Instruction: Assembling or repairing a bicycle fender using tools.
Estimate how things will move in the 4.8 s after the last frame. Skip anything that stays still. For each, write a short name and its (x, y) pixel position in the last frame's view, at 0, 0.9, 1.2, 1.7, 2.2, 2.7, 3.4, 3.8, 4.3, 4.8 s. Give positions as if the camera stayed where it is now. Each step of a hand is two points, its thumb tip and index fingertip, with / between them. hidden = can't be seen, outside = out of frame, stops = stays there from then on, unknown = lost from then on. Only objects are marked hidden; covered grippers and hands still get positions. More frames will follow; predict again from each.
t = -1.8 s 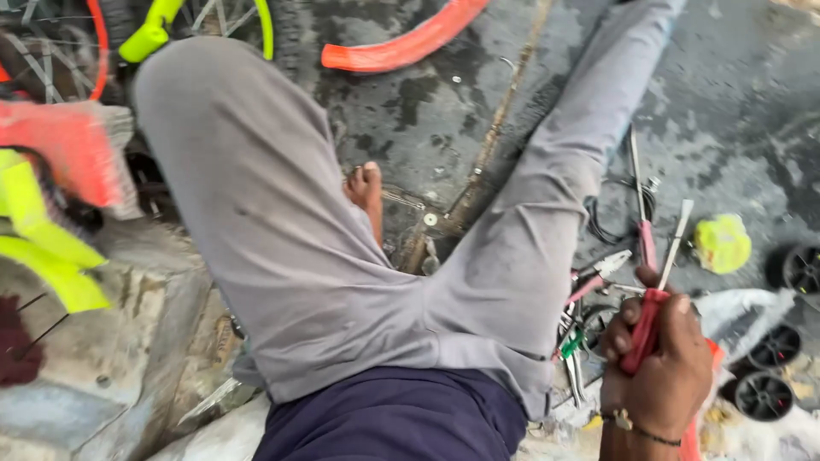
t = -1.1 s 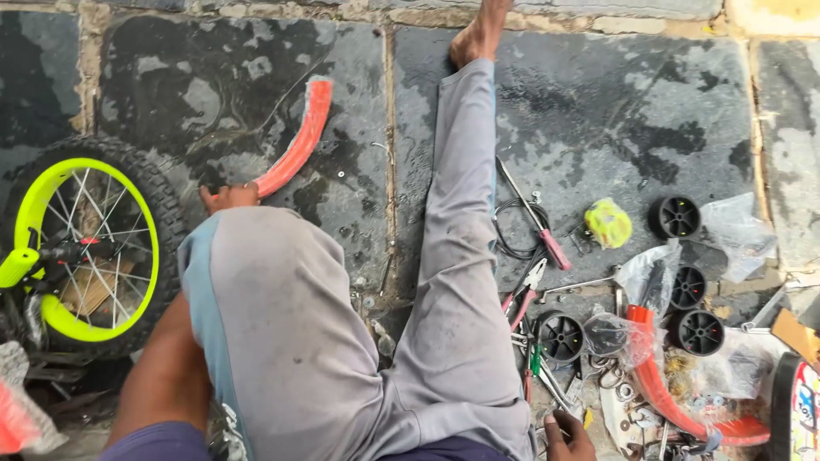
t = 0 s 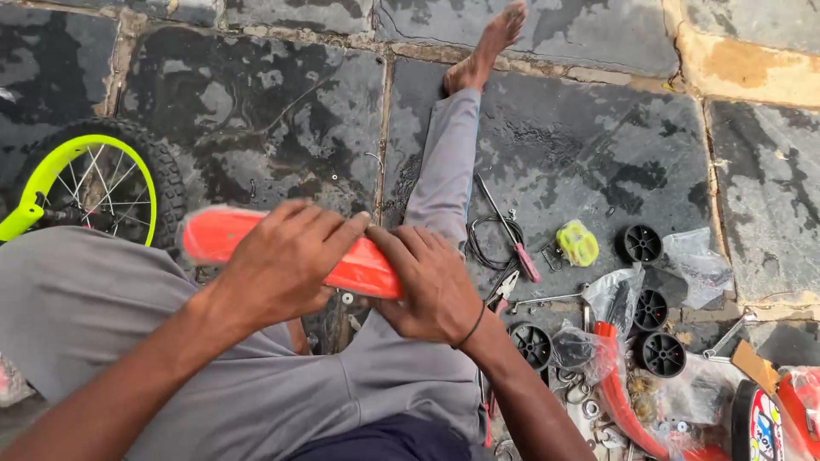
orange plastic-wrapped fender: (320, 256) (372, 260) (373, 264) (371, 258) (340, 273) (343, 222) (359, 238) (370, 249) (386, 265) (381, 278)
red-handled flat screwdriver: (487, 416) (487, 416) (487, 416) (487, 416) (487, 416) (487, 416) (487, 416) (519, 388) (577, 362) (470, 332)
left hand: (336, 269)/(351, 211) (364, 281)/(367, 229) (363, 281)/(367, 233) (368, 279)/(368, 230) (365, 236)/(361, 221) (349, 227)/(332, 220) unknown
right hand: (392, 288)/(389, 218) (498, 260)/(481, 237) (496, 267)/(477, 262) (502, 266)/(479, 238) (430, 377)/(420, 324) (370, 341)/(378, 320) (543, 337)/(542, 330) (508, 396)/(517, 398) (578, 387)/(573, 386) (531, 358)/(510, 359)

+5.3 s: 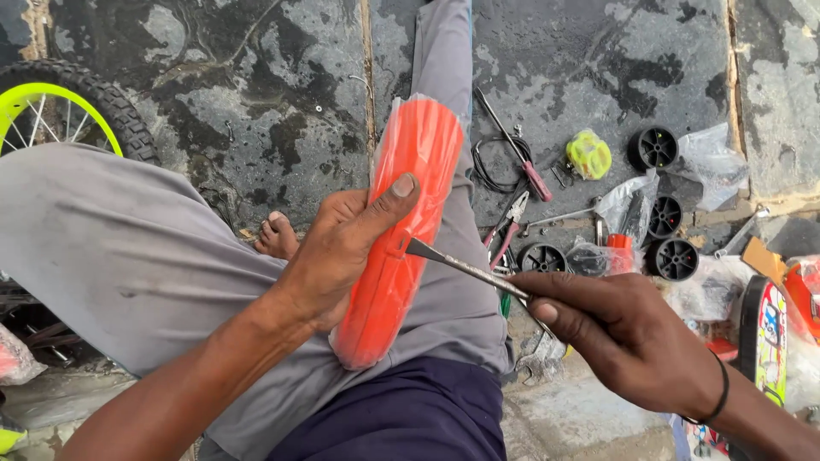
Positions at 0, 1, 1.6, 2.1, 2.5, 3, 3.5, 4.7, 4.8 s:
orange plastic-wrapped fender: (401, 237) (393, 225) (389, 219) (403, 224) (395, 230) (403, 228) (409, 213) (445, 231) (440, 237)
red-handled flat screwdriver: (512, 289) (569, 219) (547, 264) (510, 261) (522, 250) (488, 272) (512, 279) (514, 287) (517, 272)
left hand: (403, 188)/(412, 240) (382, 168)/(413, 211) (367, 162)/(403, 191) (377, 174)/(415, 209) (377, 177)/(407, 216) (375, 166)/(412, 220) (432, 252)/(429, 246) (447, 297)/(456, 276) (447, 293)/(456, 274)
right hand: (543, 310)/(517, 273) (590, 253)/(559, 228) (556, 290)/(523, 273) (562, 251)/(547, 216) (571, 262)/(554, 220) (531, 273)/(519, 248) (523, 287)/(516, 279) (531, 330)/(508, 273) (533, 311)/(521, 247)

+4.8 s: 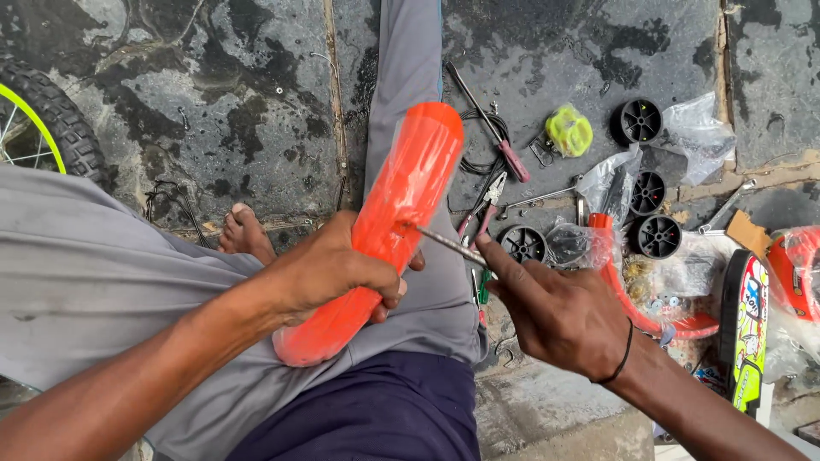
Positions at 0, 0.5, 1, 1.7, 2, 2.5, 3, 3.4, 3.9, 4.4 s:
orange plastic-wrapped fender: (391, 224) (272, 117) (293, 180) (337, 204) (343, 220) (319, 217) (314, 216) (322, 224) stops
red-handled flat screwdriver: (477, 259) (477, 322) stops
pink-handled pliers: (484, 207) (484, 207) (512, 224) (194, 327) (207, 323) (195, 301) (183, 313) (192, 330) (151, 342) (149, 345)
left hand: (398, 284)/(411, 262) (308, 169)/(306, 146) (300, 186)/(293, 150) (327, 223)/(340, 179) (324, 235)/(349, 201) (319, 223)/(338, 197) (322, 227)/(331, 199) (323, 234)/(343, 206) (326, 234)/(348, 207) (319, 241)/(337, 222)
right hand: (493, 299)/(479, 232) (478, 264)/(489, 251) (535, 230)/(531, 214) (479, 304)/(460, 300) (478, 301)/(472, 315) (474, 289)/(474, 307) (449, 289)/(442, 314) (459, 291)/(454, 328) (443, 309)/(438, 342) (449, 295)/(441, 332)

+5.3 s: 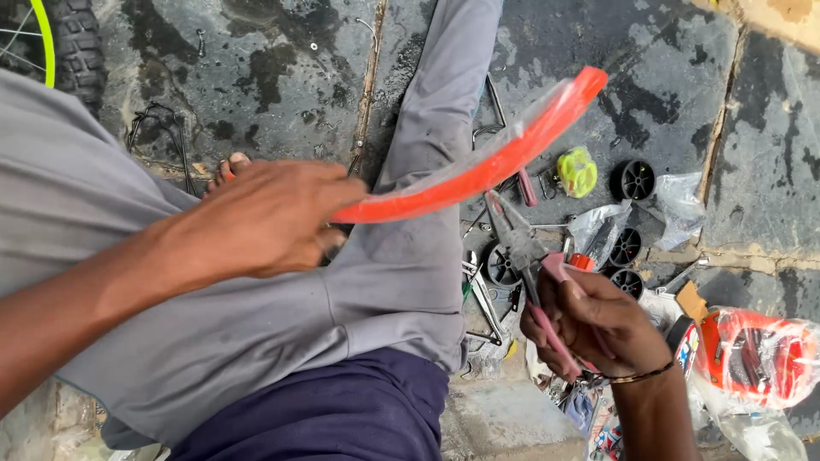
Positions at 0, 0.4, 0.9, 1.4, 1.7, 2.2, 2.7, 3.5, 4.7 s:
orange plastic-wrapped fender: (410, 202) (407, 148) (411, 198) (474, 209) (480, 215) (487, 194) (478, 160) (304, 54) (296, 56)
pink-handled pliers: (538, 275) (494, 263) hidden hidden hidden hidden hidden hidden (404, 240)
green-handled screwdriver: (465, 288) (465, 288) (468, 286) (475, 358) (455, 377) (437, 340) (408, 291) (328, 171) (328, 171)
small metal bolt: hidden hidden (499, 212) (499, 212) (499, 212) (499, 212) (499, 212) (489, 215) (351, 123)
left hand: (342, 231)/(345, 206) (382, 283)/(376, 264) (417, 295)/(410, 281) (415, 331)/(425, 309) (415, 337)/(421, 323) (418, 324)/(413, 309) (410, 270)/(397, 257) (317, 141)/(306, 103) (350, 123)/(353, 101)
right hand: (584, 275)/(561, 307) (497, 248)/(484, 253) (461, 289)/(477, 288) (479, 372)/(483, 349) (461, 395)/(468, 370) (449, 359)/(443, 352) (436, 299)/(428, 293) (490, 221)/(496, 228) (358, 132)/(357, 128)

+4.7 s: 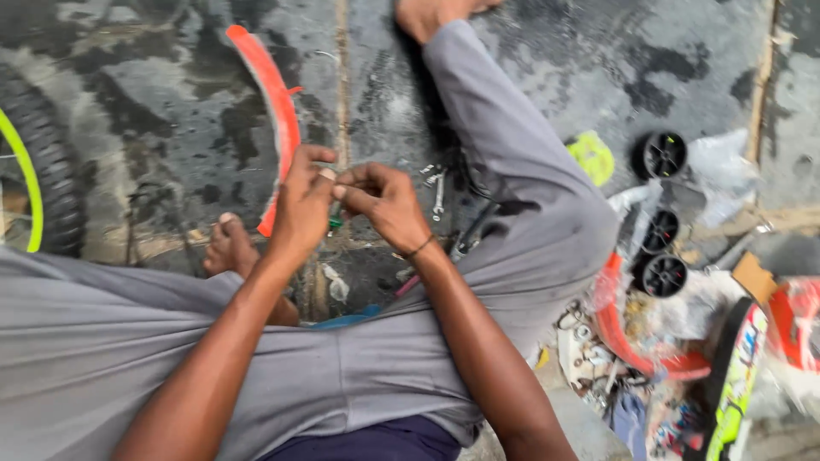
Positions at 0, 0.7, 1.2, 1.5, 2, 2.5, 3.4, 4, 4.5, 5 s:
orange plastic-wrapped fender: (283, 118) (283, 118) (283, 118) (283, 118) (283, 118) (298, 119) (410, 113) (431, 117) (454, 121) (551, 206)
small metal bolt: (336, 183) (329, 174) (325, 178) (332, 177) (363, 154) (381, 144) (392, 204) (403, 266) (387, 266) (369, 260)
left hand: (337, 180)/(337, 158) (319, 151)/(332, 174) (317, 154)/(329, 177) (327, 159)/(329, 181) (343, 147)/(341, 168) (288, 215)/(254, 187) (344, 191)/(345, 178) (397, 254)/(391, 233) (383, 275)/(384, 257) (338, 296)/(322, 280)
right hand: (344, 189)/(345, 184) (340, 183)/(334, 183) (334, 183)/(332, 184) (337, 180)/(336, 181) (373, 153)/(367, 154) (390, 137)/(381, 136) (382, 205)/(391, 203) (412, 270)/(414, 261) (397, 255)/(417, 221) (392, 246)/(395, 242)

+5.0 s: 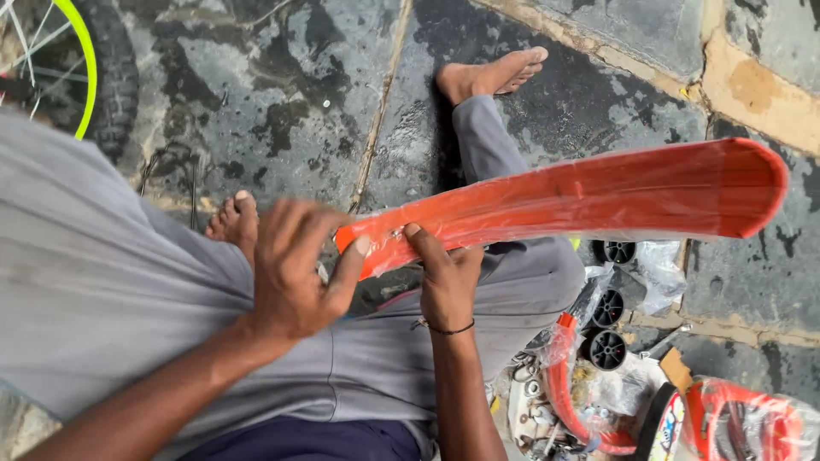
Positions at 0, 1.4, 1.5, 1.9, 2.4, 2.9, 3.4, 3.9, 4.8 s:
orange plastic-wrapped fender: (570, 199) (515, 172) (534, 180) (486, 176) (443, 164) (489, 156) (511, 181) (542, 163) (301, 39)
small metal bolt: (397, 234) hidden hidden hidden hidden hidden hidden hidden (278, 119)
black wire fender stay: (173, 179) (173, 179) (173, 179) (161, 191) (160, 183) (156, 134) (179, 68) (396, 166) (396, 166)
left hand: (371, 251)/(363, 232) (157, 306)/(151, 302) (168, 273)/(159, 273) (207, 211)/(201, 204) (196, 157)/(184, 163) (163, 148)/(151, 133) (83, 111)/(45, 65) (384, 153)/(382, 141) (283, 125)/(279, 139)
right hand: (417, 230)/(419, 228) (464, 196)/(457, 183) (483, 202)/(472, 188) (422, 180)/(417, 158) (334, 151)/(333, 134) (401, 186)/(394, 177) (451, 218)/(443, 211) (461, 213)/(459, 206) (410, 142)/(422, 119)

